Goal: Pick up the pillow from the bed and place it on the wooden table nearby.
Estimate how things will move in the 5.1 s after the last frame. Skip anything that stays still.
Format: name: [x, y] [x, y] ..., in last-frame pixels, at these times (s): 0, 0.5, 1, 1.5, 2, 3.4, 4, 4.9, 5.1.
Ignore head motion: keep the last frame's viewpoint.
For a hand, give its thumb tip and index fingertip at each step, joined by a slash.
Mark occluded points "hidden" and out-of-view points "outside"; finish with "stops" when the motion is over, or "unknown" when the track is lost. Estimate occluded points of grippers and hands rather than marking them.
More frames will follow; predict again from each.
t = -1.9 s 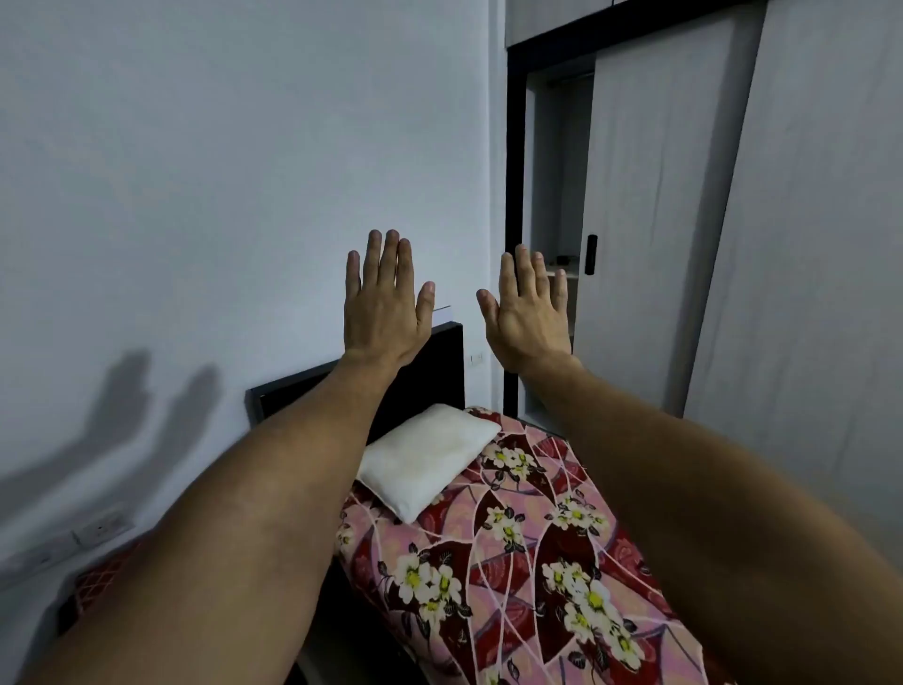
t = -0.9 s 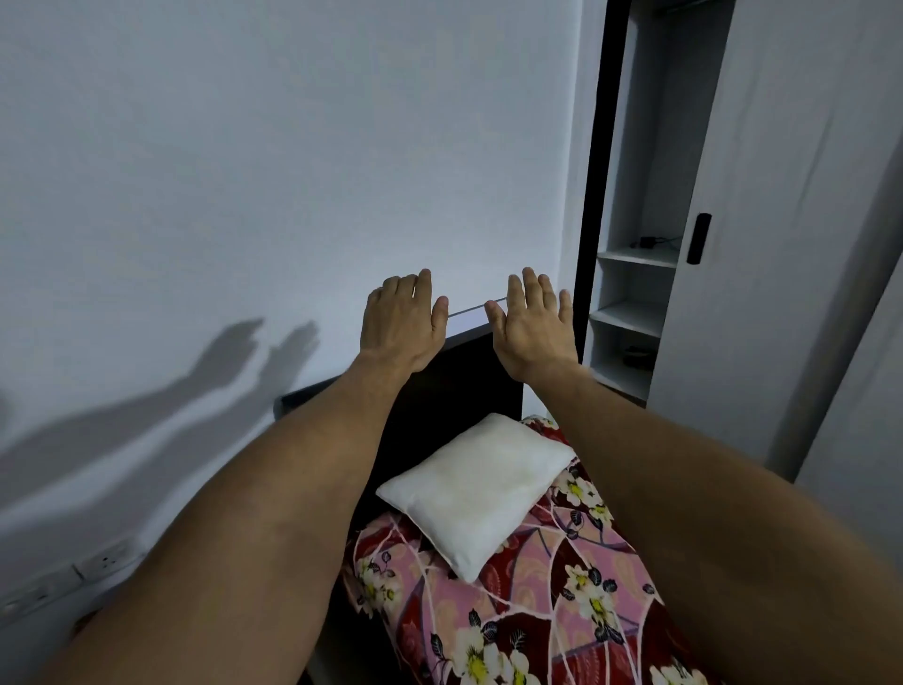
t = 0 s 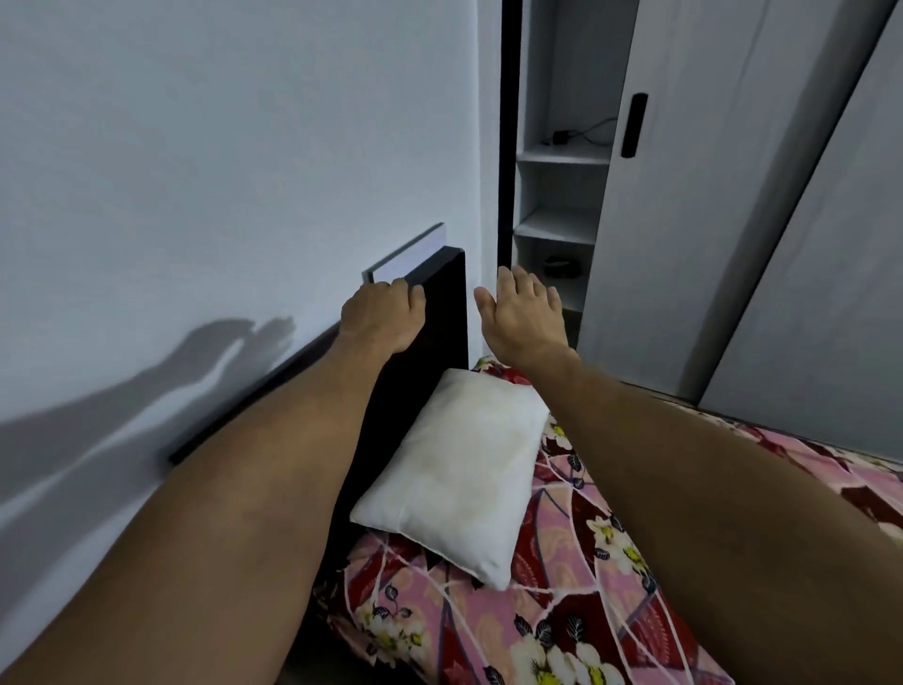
white pillow: [459, 469] [459, 469] [459, 469] [459, 469] [467, 465] [597, 395] outside hidden hidden
left hand: [414, 283]/[399, 301] [427, 319]/[416, 335] [428, 369]/[420, 380] [421, 406]/[413, 414] [429, 426]/[414, 424] [556, 297]/[542, 311] outside unknown
right hand: [482, 289]/[505, 269] [478, 324]/[493, 319] [479, 372]/[493, 375] [493, 432]/[503, 441] [505, 447]/[521, 455] [681, 372]/[708, 397] outside unknown

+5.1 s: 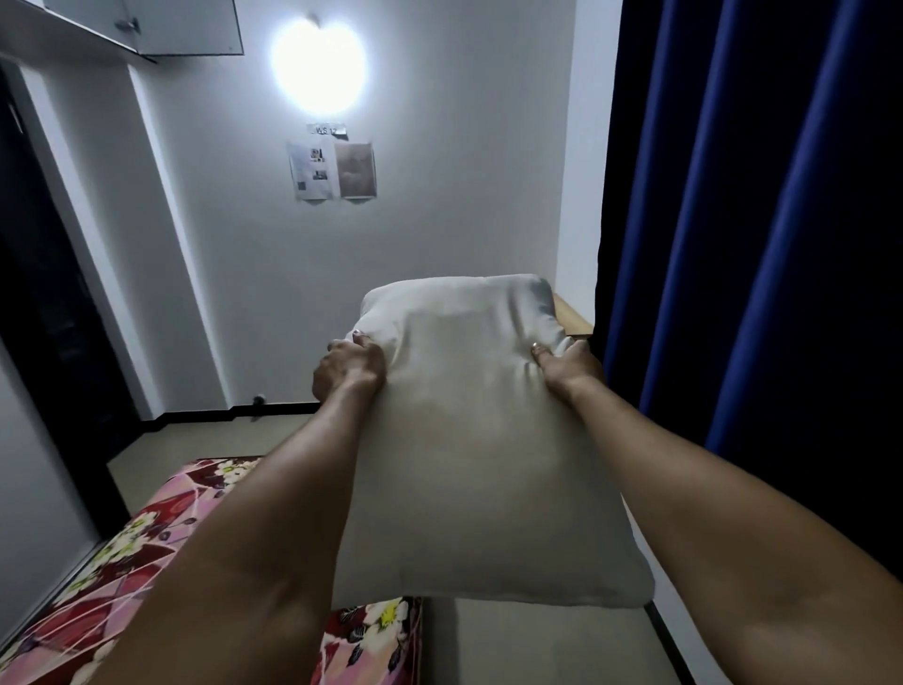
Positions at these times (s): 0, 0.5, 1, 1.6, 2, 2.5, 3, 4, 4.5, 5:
white pillow: [470, 431] [497, 406] [529, 352] [522, 328] [508, 301] [507, 290] [511, 271] [515, 282] [524, 296] [526, 307]
left hand: [354, 335]/[337, 357] [397, 316]/[382, 335] [450, 283]/[435, 301] [458, 274]/[445, 289] [455, 254]/[445, 267] [463, 252]/[455, 263] [473, 241]/[466, 250] [489, 263]/[484, 271] [497, 281]/[491, 290] [498, 295]/[489, 303]
right hand: [536, 344]/[561, 356] [558, 331]/[583, 343] [575, 291]/[596, 303] [559, 278]/[578, 288] [545, 262]/[563, 270] [538, 257]/[555, 264] [537, 243]/[551, 250] [539, 258]/[551, 258] [545, 277]/[553, 281] [546, 293]/[557, 295]

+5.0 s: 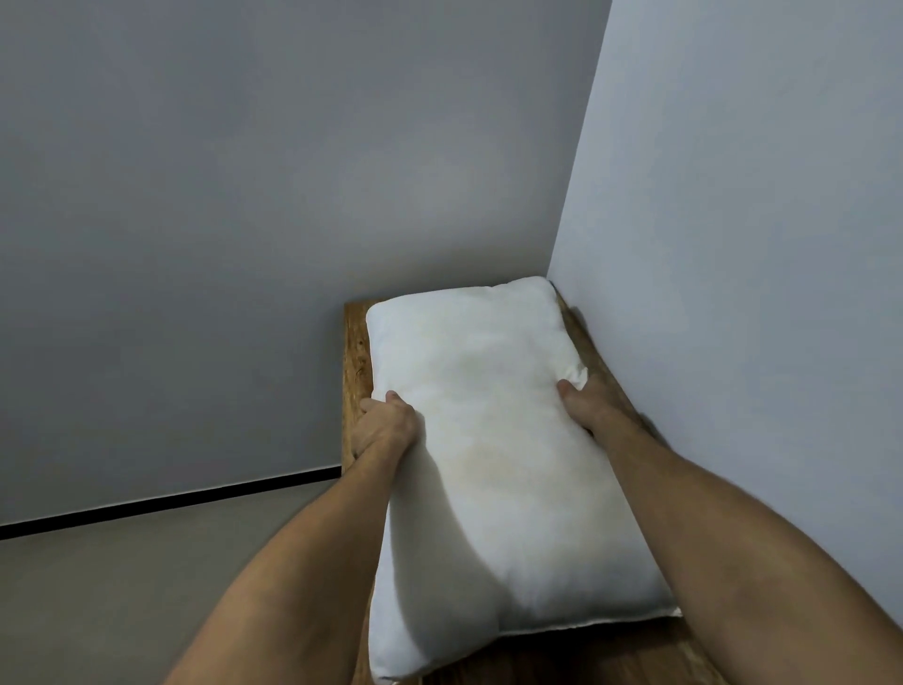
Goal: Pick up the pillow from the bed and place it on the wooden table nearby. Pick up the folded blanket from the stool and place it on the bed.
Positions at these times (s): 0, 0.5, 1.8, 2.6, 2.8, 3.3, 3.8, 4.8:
left hand: [388, 395]/[362, 410] [345, 341]/[328, 357] unknown
right hand: [558, 379]/[588, 370] [557, 332]/[579, 331] unknown

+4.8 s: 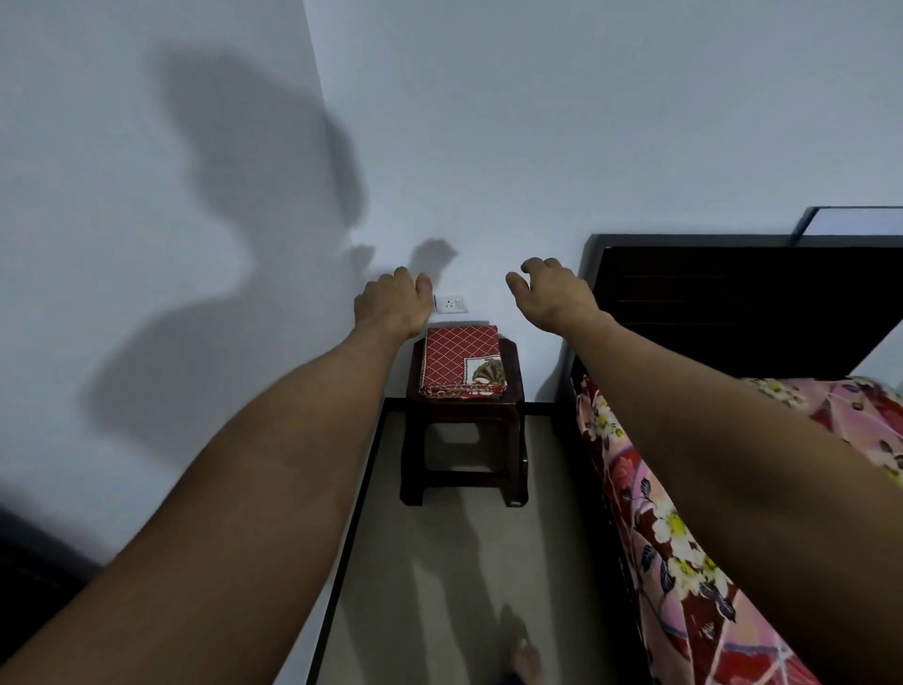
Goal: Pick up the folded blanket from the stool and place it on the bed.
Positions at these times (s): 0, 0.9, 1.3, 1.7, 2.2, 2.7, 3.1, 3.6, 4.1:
red patterned blanket: [463, 359] [463, 359] [463, 359] [463, 359] [463, 361] [471, 354] [519, 305] [610, 252] [776, 285]
left hand: [421, 274]/[403, 287] [422, 264]/[413, 273] [423, 304]/[418, 317] [432, 335]/[422, 348] [434, 342]/[422, 361] [443, 331]/[432, 349] [492, 275]/[479, 295] [587, 205]/[572, 226] [764, 204]/[738, 235]
right hand: [515, 275]/[529, 270] [486, 270]/[495, 276] [480, 313]/[488, 322] [486, 342]/[500, 347] [476, 346]/[491, 362] [483, 346]/[494, 355] [535, 297]/[546, 311] [632, 238]/[653, 255] [815, 263]/[872, 294]

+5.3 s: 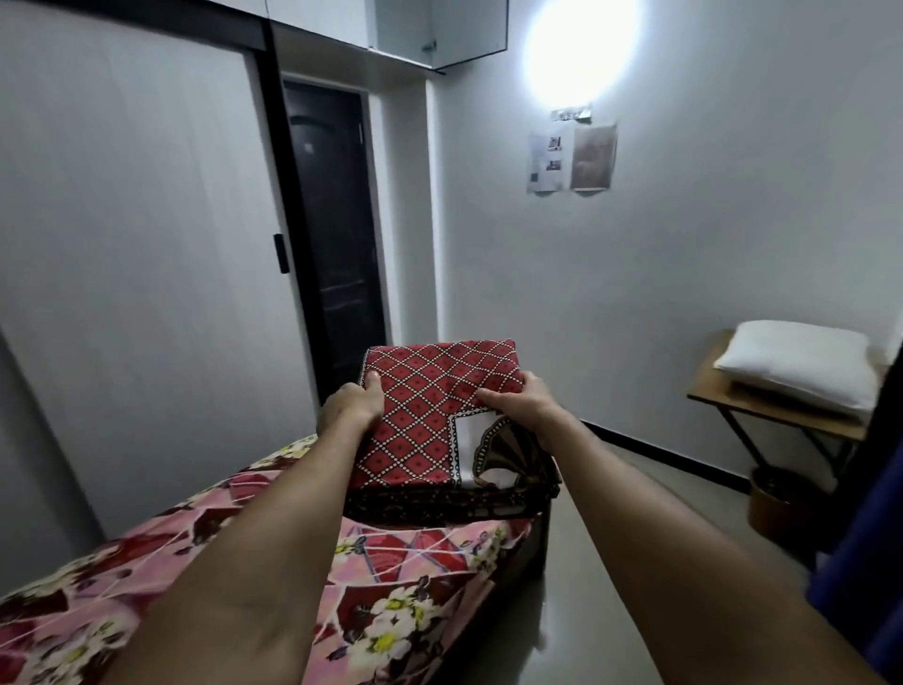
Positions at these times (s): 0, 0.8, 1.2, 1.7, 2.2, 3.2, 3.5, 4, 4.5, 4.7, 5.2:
red patterned blanket: [446, 424] [532, 358] [558, 349] [594, 319] [592, 305] [537, 282] [519, 277] [479, 281] [426, 287] [411, 298] [388, 349]
left hand: [373, 373]/[355, 401] [480, 312]/[466, 333] [510, 307]/[496, 326] [552, 287]/[537, 305] [556, 276]/[543, 294] [509, 261]/[501, 277] [495, 260]/[488, 276] [458, 269]/[452, 287] [408, 281]/[404, 300] [396, 293]/[394, 314] [384, 356]/[391, 378]
right hand: [471, 392]/[495, 383] [545, 330]/[571, 332] [573, 322]/[596, 324] [614, 293]/[627, 297] [610, 280]/[619, 284] [548, 264]/[552, 266] [530, 259]/[529, 263] [486, 263]/[477, 267] [423, 275]/[415, 274] [404, 287]/[391, 287] [371, 347]/[354, 349]

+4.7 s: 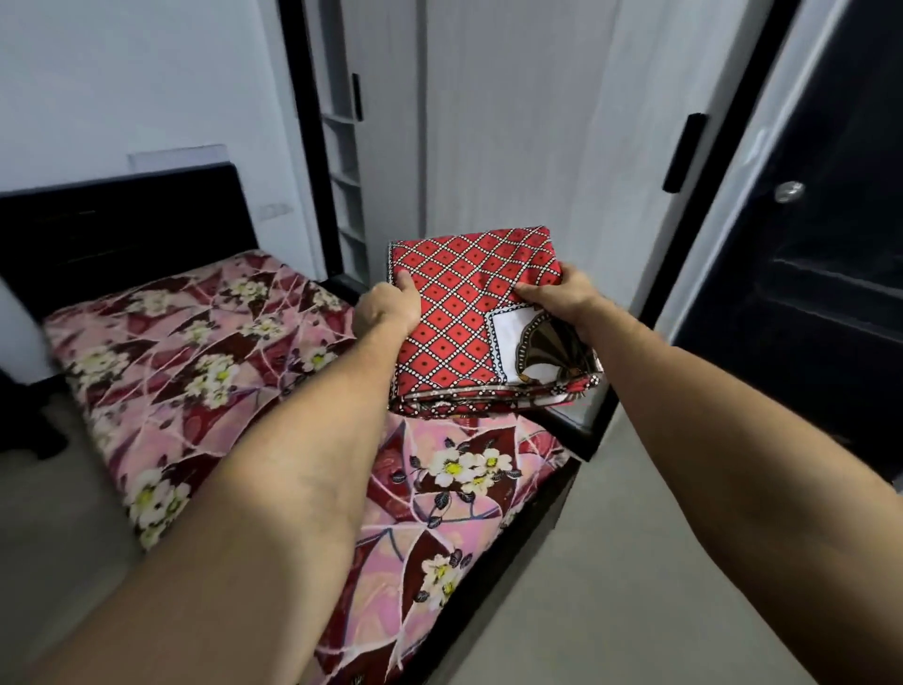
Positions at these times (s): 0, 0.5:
red patterned blanket: [484, 318] [387, 358]
left hand: [404, 270]/[390, 305] [318, 341]/[309, 376]
right hand: [508, 288]/[528, 276] [400, 331]/[405, 317]

